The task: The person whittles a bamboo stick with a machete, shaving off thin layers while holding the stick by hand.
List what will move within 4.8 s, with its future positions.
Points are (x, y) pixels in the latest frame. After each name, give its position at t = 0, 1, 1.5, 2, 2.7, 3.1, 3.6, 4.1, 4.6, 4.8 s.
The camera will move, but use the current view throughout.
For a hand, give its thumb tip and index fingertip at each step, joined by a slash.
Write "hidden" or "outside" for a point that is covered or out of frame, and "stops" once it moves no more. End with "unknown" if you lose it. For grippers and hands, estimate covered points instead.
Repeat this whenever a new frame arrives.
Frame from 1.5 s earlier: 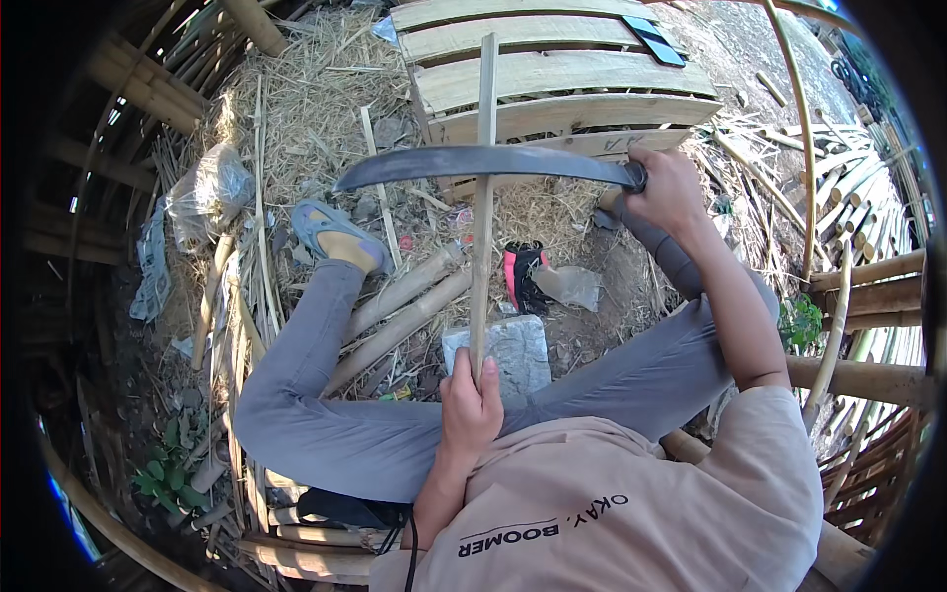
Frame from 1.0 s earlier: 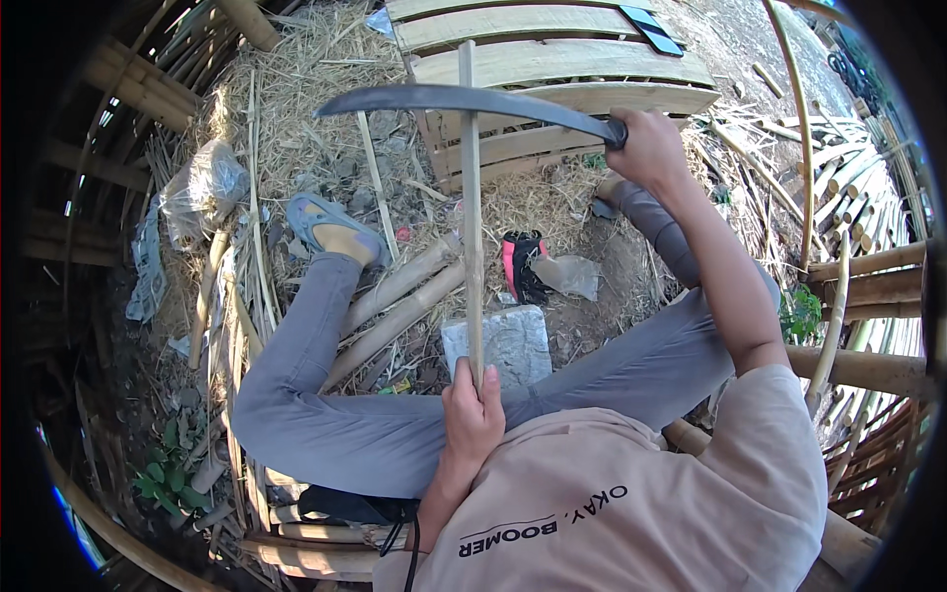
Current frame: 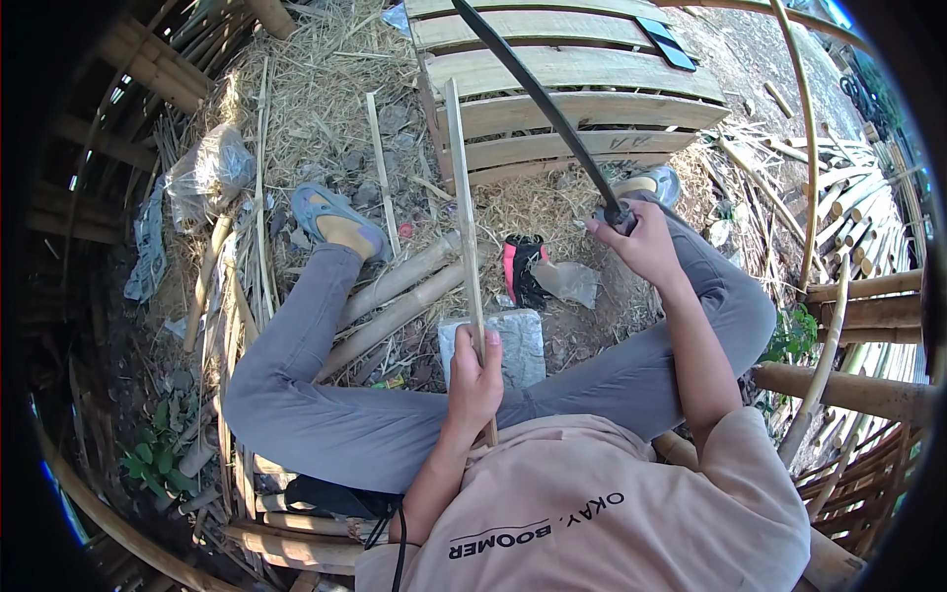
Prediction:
black-bladed machete: (540, 98) (486, 133) (462, 138) (423, 211) (401, 153) (281, 236) (339, 156) (487, 171) (478, 168) (495, 186)
split bamboo stick: (469, 252) (481, 224) (487, 207) (443, 223) (467, 190) (456, 174) (501, 191) (501, 192) (509, 195) (508, 200)
left hand: (493, 334)/(487, 341) (539, 349)/(524, 298) (508, 329)/(512, 287) (483, 294)/(494, 318) (534, 341)/(527, 326) (476, 310)/(429, 254) (400, 275)/(391, 303) (423, 269)/(415, 274) (418, 259)/(410, 269) (423, 270)/(415, 275)
right hand: (595, 222)/(619, 232) (472, 274)/(489, 268) (467, 292)/(477, 265) (528, 266)/(512, 254) (539, 373)/(486, 297) (514, 334)/(495, 291) (530, 304)/(528, 284) (550, 287)/(549, 279) (540, 292)/(554, 286) (542, 273)/(554, 282)

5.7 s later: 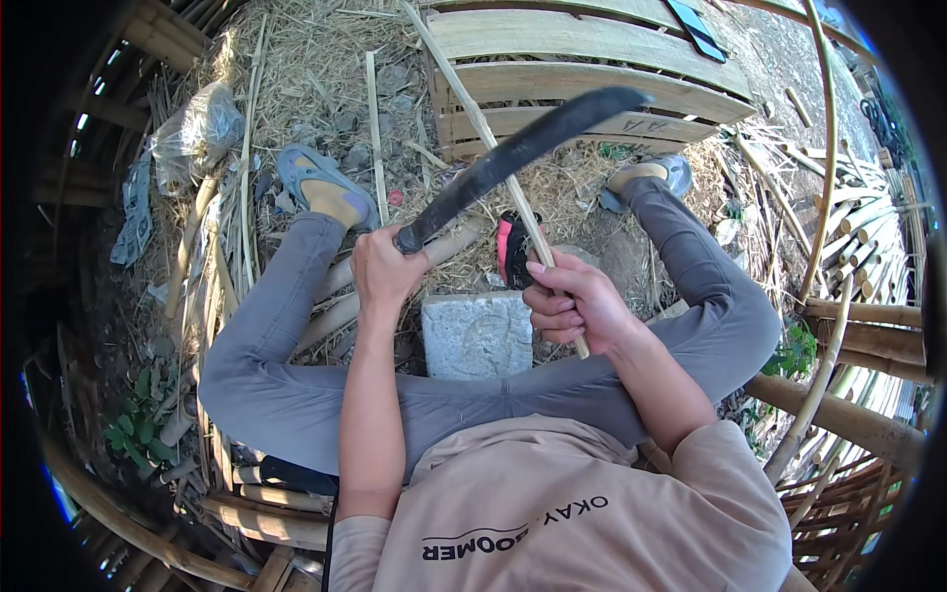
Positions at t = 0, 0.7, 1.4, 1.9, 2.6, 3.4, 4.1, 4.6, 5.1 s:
black-bladed machete: (503, 160) (560, 191) (567, 203) (551, 179) (561, 209) (425, 116) (550, 190) (576, 219) (453, 122)
split bamboo stick: (509, 178) (512, 165) (527, 164) (524, 163) (507, 176) (476, 191) (491, 186) (513, 172) (480, 192)
left hand: (413, 240)/(405, 242) (458, 252)/(437, 259) (470, 259)/(457, 262) (443, 242)/(435, 245) (443, 262)/(437, 261) (381, 226)/(377, 235) (441, 249)/(432, 249) (448, 250)/(441, 245) (393, 218)/(387, 226)
right hand: (535, 264)/(545, 272) (532, 290)/(548, 280) (534, 288)/(549, 264) (538, 305)/(549, 271) (537, 312)/(540, 278) (525, 341)/(526, 297) (511, 311)/(511, 274) (519, 290)/(533, 263) (511, 328)/(515, 305)

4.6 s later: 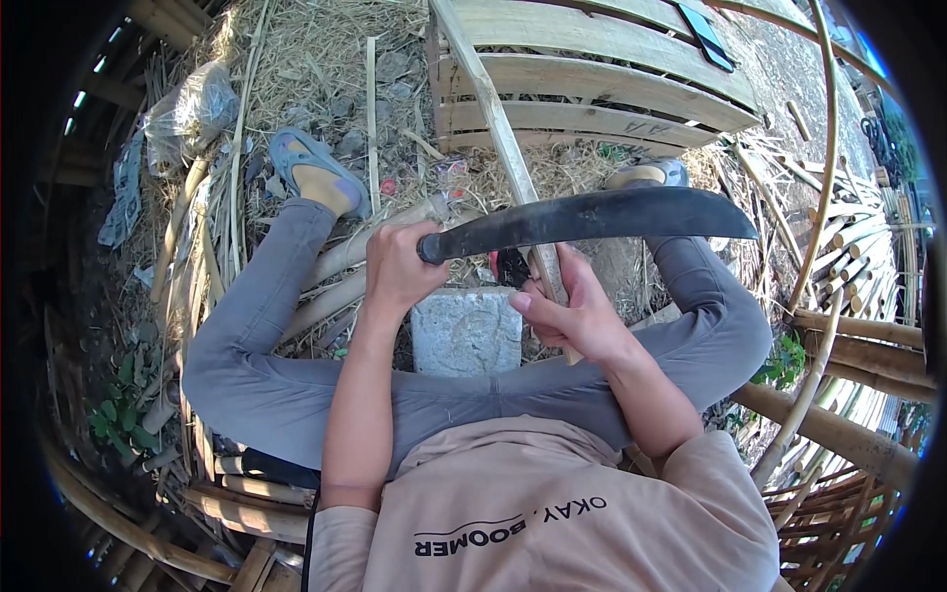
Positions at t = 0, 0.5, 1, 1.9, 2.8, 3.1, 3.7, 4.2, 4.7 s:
black-bladed machete: (574, 218) (454, 111) (549, 171) (417, 109) (475, 160) (534, 228) (533, 217) (519, 206) (529, 209)
split bamboo stick: (515, 166) (480, 185) (501, 172) (535, 234) (520, 232) (501, 230) (505, 242) (506, 237) (509, 235)
left hand: (441, 243)/(434, 237) (386, 207)/(378, 214) (433, 231)/(426, 227) (364, 232)/(347, 257) (379, 247)/(365, 247) (427, 271)/(413, 272) (440, 258)/(430, 263) (426, 253)/(417, 254) (425, 251)/(419, 251)
right hand: (515, 288)/(530, 261) (505, 327)/(510, 303) (531, 314)/(539, 293) (555, 378)/(555, 376) (532, 293)/(543, 306) (505, 306)/(509, 312) (478, 329)/(510, 324) (484, 316)/(516, 313) (490, 318)/(522, 310)

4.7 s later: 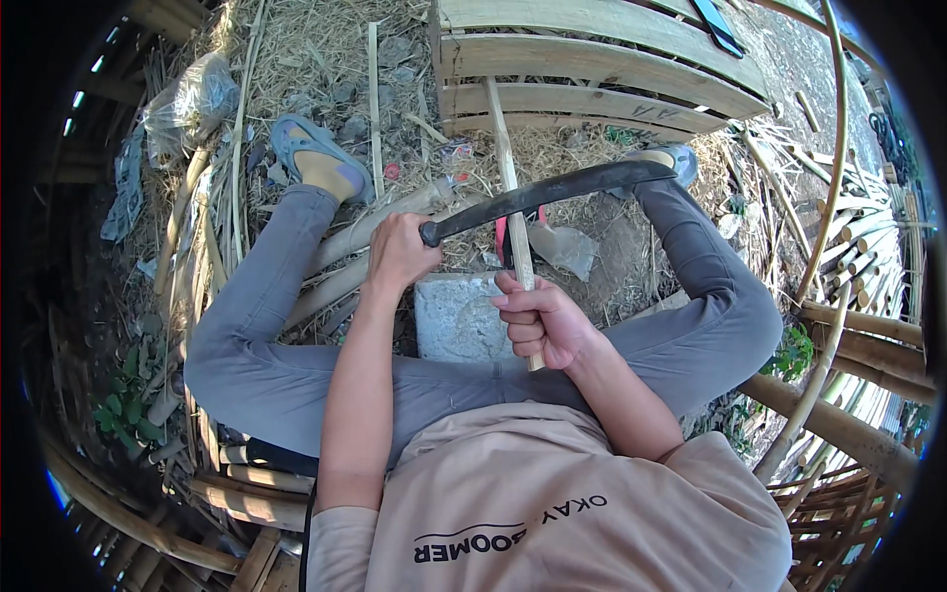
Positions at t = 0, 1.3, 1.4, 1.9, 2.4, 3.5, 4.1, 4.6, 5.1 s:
black-bladed machete: (536, 194) (561, 214) (560, 215) (479, 133) (546, 198) (549, 204) (494, 156) (541, 197) (535, 196)
left hand: (430, 236)/(424, 236) (456, 233)/(448, 236) (454, 232)/(448, 230) (412, 211)/(407, 218) (442, 230)/(439, 224) (450, 229)/(443, 227) (415, 215)/(409, 219) (443, 228)/(437, 226) (441, 229)/(436, 222)
right hand: (496, 304)/(528, 297) (489, 310)/(512, 291) (491, 313)/(513, 289) (495, 314)/(514, 296) (508, 329)/(517, 298) (527, 325)/(526, 296) stops

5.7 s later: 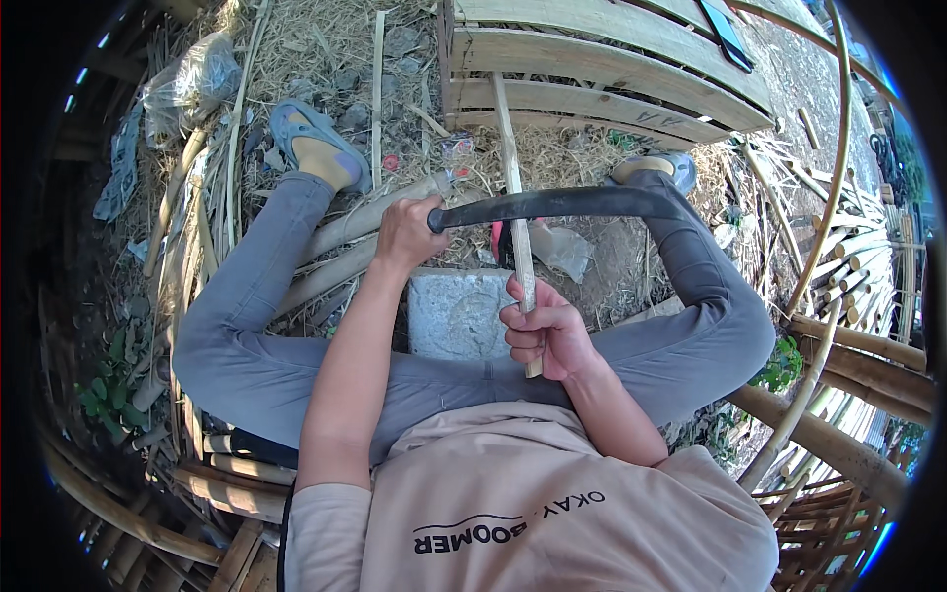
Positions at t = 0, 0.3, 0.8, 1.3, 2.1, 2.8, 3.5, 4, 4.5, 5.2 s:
black-bladed machete: (545, 203) (542, 197) (550, 199) (551, 191) (544, 205) (434, 89) (520, 200) (498, 190) (454, 125) (528, 198)
left hand: (440, 222)/(438, 215) (439, 222)/(437, 214) (444, 223)/(438, 214) (438, 213)/(431, 213) (441, 217)/(435, 206) (375, 175)/(365, 180) (423, 217)/(416, 210) (396, 209)/(392, 196) (370, 186)/(364, 176) (422, 211)/(416, 207)
right hand: (520, 321)/(522, 291) (518, 319)/(522, 290) (520, 323)/(523, 290) (512, 329)/(512, 296) (519, 337)/(517, 299) (519, 336)/(516, 304) (529, 329)/(524, 297) (526, 341)/(523, 303) (525, 340)/(523, 305) (535, 331)/(525, 298)

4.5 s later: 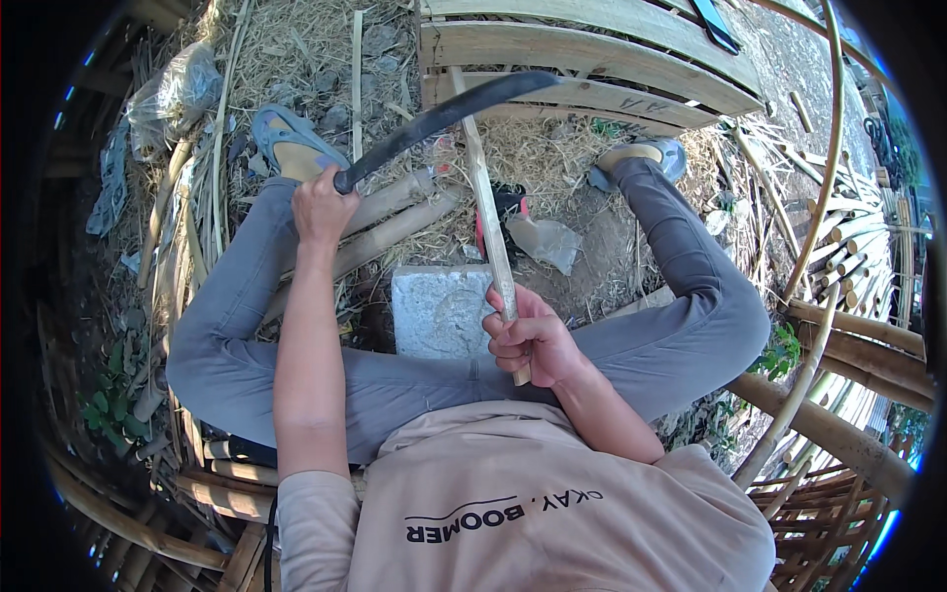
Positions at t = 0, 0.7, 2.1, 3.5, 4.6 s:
black-bladed machete: (432, 121) (509, 192) (514, 199) (504, 199) (507, 221)
split bamboo stick: (490, 219) (496, 217) (500, 220) (503, 219) (506, 205)
left hand: (350, 187)/(344, 178) (402, 210)/(396, 206) (405, 208)/(394, 198) (399, 221)/(396, 211) (405, 229)/(399, 214)
right hand: (507, 339)/(503, 302) (516, 329)/(506, 295) (512, 328)/(508, 291) (512, 325)/(507, 288) (523, 317)/(516, 284)

